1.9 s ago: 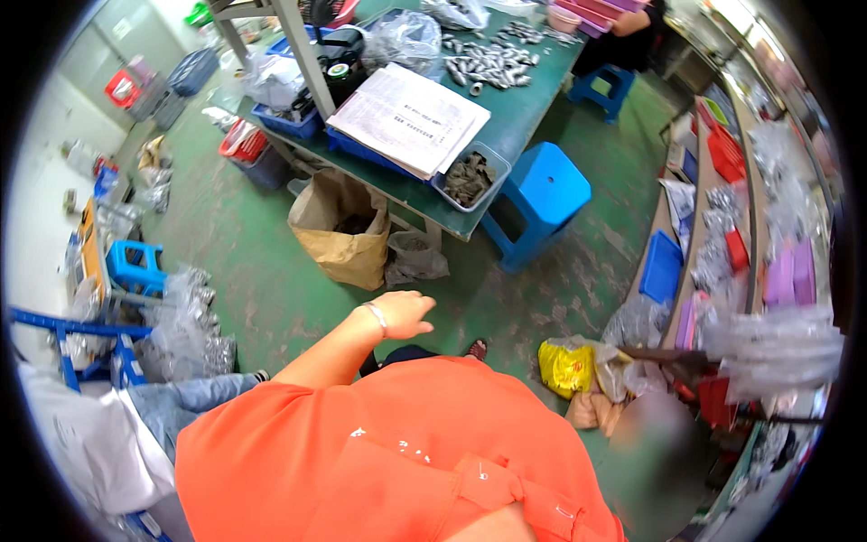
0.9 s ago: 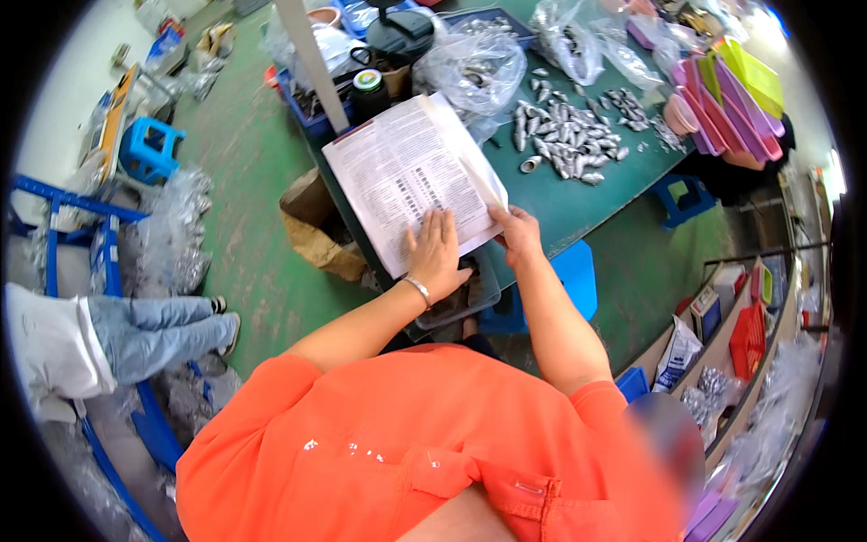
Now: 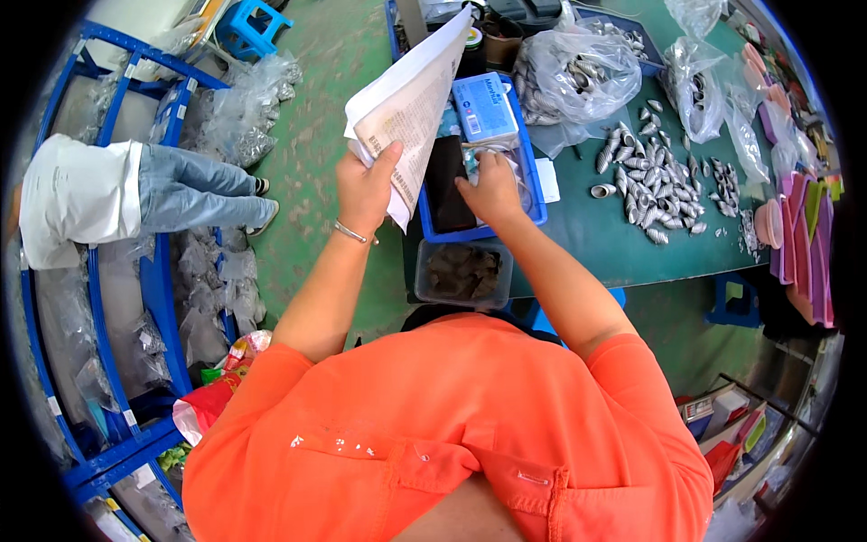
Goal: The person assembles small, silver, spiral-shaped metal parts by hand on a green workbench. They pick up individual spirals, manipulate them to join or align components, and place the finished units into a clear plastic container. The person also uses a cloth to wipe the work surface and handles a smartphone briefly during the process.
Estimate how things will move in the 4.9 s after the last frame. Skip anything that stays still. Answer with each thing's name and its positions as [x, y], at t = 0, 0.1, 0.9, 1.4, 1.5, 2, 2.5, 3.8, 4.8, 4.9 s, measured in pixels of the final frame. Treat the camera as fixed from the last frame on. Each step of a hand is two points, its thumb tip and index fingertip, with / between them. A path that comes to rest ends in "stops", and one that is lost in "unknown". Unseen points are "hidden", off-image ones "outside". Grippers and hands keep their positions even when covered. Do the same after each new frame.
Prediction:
stack of newspaper and white sheets: [409, 111] [404, 115] [402, 122] [385, 129] [386, 130] [387, 137] [386, 135] [395, 127] stops
left hand: [397, 147]/[392, 136] [389, 147]/[385, 134] [389, 152]/[389, 135] [373, 154]/[365, 133] [373, 155]/[366, 132] [370, 153]/[371, 132] [371, 150]/[372, 133] [378, 152]/[381, 137] stops
right hand: [464, 180]/[478, 160] [456, 196]/[475, 177] [470, 192]/[478, 179] [479, 192]/[477, 181] [480, 192]/[478, 181] [484, 192]/[482, 181] [485, 192]/[481, 183] [454, 201]/[483, 180] [480, 200]/[479, 189] [480, 204]/[478, 189]

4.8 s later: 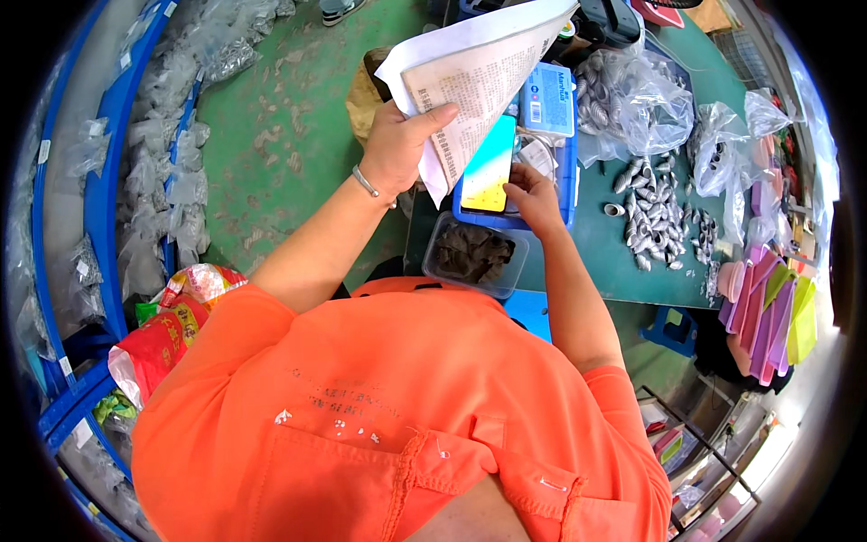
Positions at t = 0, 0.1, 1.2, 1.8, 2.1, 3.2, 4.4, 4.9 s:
stack of newspaper and white sheets: [470, 92] [469, 93] [477, 87] [477, 84] [471, 83] [456, 78] [464, 79] [464, 80]
left hand: [453, 111]/[455, 84] [453, 111]/[455, 85] [459, 110]/[462, 89] [456, 107]/[460, 89] [453, 107]/[457, 87] [435, 85]/[439, 62] [442, 89]/[446, 65] [441, 92]/[444, 68]
right hand: [504, 183]/[503, 170] [502, 187]/[503, 170] [488, 172]/[501, 164] [489, 162]/[501, 166] [507, 154]/[505, 161] stops

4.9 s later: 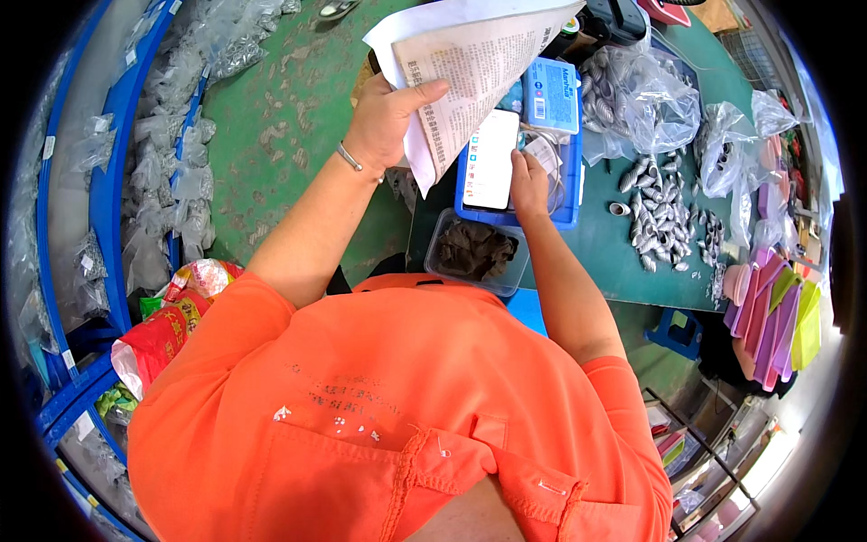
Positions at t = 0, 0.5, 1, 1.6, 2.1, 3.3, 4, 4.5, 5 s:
stack of newspaper and white sheets: [466, 75] [467, 75] [473, 78] [476, 75] [476, 76] hidden [476, 76] [519, 113] [533, 145]
smartphone: [492, 160] [490, 160] [491, 160] [491, 158] [490, 158] [492, 158] [494, 158] [499, 188] hidden
right hand: [516, 150]/[512, 162] [499, 173]/[504, 162] [486, 204]/[508, 155] [480, 201]/[505, 157] [474, 199]/[506, 158] [475, 202]/[507, 155] [504, 180]/[512, 159] [546, 230]/[558, 213] [577, 334]/[581, 327]

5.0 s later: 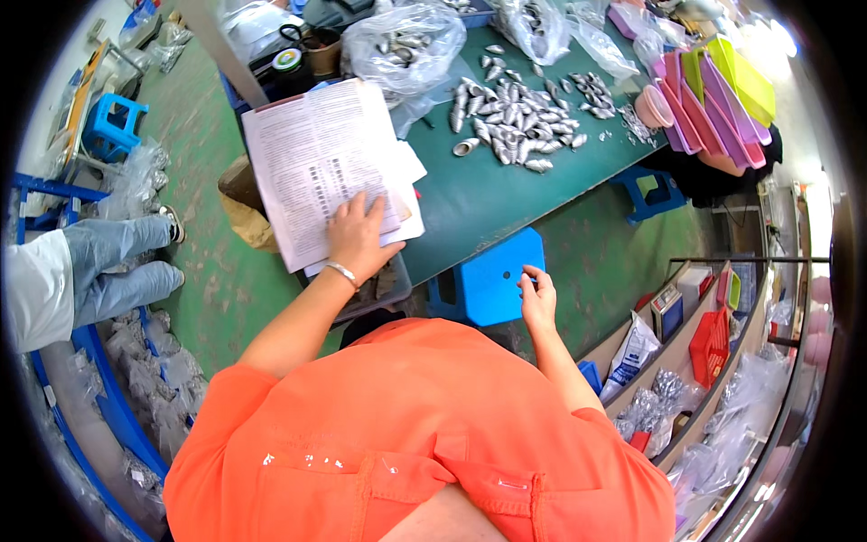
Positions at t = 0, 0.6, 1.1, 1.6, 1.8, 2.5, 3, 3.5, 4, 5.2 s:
silver spiral shell with brassy inside: hidden [575, 140] [575, 140] [573, 142] [589, 143] [621, 163] [618, 159] [622, 164] [619, 154] [637, 168]
silver spiral shell: hidden hidden hidden hidden hidden [588, 175] [587, 175] [594, 180] [588, 169] [599, 191]
left hand: [394, 240]/[379, 200] [506, 268]/[488, 238] [500, 251]/[489, 230] [514, 229]/[502, 218] [553, 195]/[540, 183] [601, 185]/[579, 174] [603, 181]/[578, 175] [608, 182]/[586, 178] [606, 171]/[582, 165] [613, 185]/[600, 181]
right hand: [522, 276]/[523, 267] [586, 289]/[585, 284] [575, 231]/[573, 224] [559, 147]/[566, 148] [567, 156]/[574, 150] [594, 185]/[594, 173] [593, 187]/[597, 180] [598, 191]/[596, 192] [593, 177]/[594, 177] [617, 207]/[617, 201]

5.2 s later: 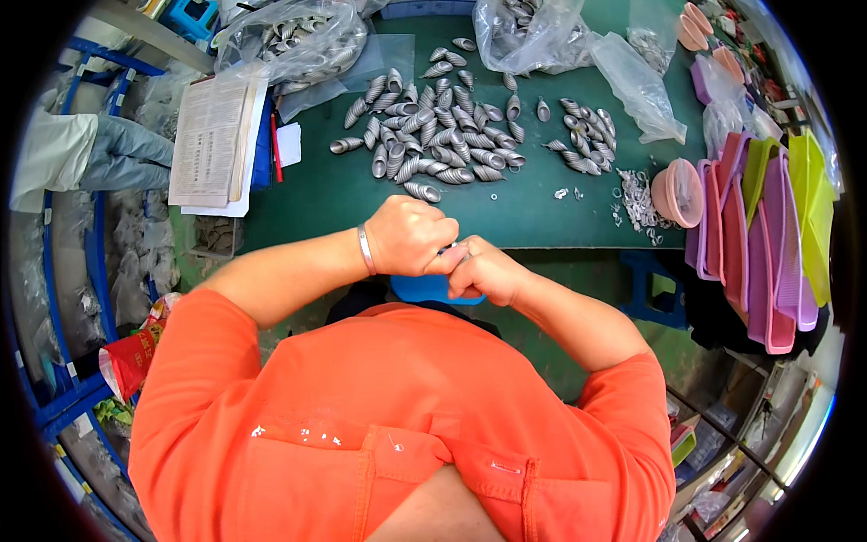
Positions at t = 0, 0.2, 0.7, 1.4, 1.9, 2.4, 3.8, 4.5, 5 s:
silver spiral shell with brassy inside: [451, 249] [452, 258] [422, 266] [434, 195] [456, 182] [430, 171] [561, 172] [634, 104] [623, 179]
silver spiral shell: [444, 255] [442, 261] [414, 215] [378, 156] [368, 146] [390, 155] [405, 158] hidden hidden
clear plastic bag: [639, 88] [639, 88] [639, 88] [639, 88] [639, 88] [639, 88] [639, 88] [617, 68] [564, 133]
left hand: [455, 256]/[430, 243] [452, 265]/[428, 251] [429, 274]/[403, 262] [388, 166]/[384, 153] [371, 161]/[371, 135] [399, 172]/[397, 143] [409, 173]/[411, 148] [430, 156]/[427, 152] [526, 104]/[516, 109]
right hand: [453, 288]/[458, 281] [453, 288]/[457, 281] [430, 301]/[430, 291] [401, 198]/[417, 205] [450, 190]/[459, 187] [402, 178]/[405, 158] [544, 172]/[561, 164] [637, 113]/[636, 103] [602, 183]/[619, 159]

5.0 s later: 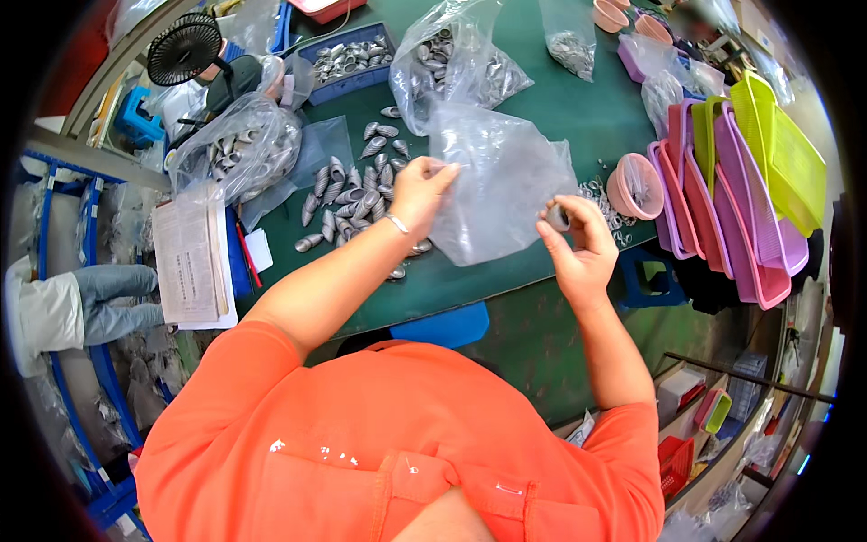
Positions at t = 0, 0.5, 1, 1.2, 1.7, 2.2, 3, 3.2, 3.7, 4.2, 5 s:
silver spiral shell with brassy inside: [558, 218] [498, 193] hidden hidden hidden hidden hidden hidden hidden hidden [544, 114]
clear plastic bag: [499, 183] [497, 192] [469, 186] [498, 196] [497, 275] [442, 317] [512, 193] [595, 78] [568, 123] [577, 114] [534, 99]
left hand: [456, 165]/[450, 171] [456, 151]/[462, 161] [441, 201]/[434, 189] [423, 176]/[434, 173] [469, 254]/[481, 212] [404, 271]/[416, 282] [383, 185]/[352, 160] [370, 230]/[342, 201] [369, 239]/[348, 211] [373, 238]/[352, 210] [377, 239]/[356, 211]
right hand: [540, 228]/[550, 201] [524, 194]/[526, 164] [528, 152]/[516, 146] [574, 197]/[579, 170] [587, 275]/[576, 256] [537, 330]/[522, 316] [556, 180]/[561, 171] [611, 84]/[620, 77] [568, 148]/[569, 118] [570, 140]/[570, 122] [470, 173]/[471, 150]

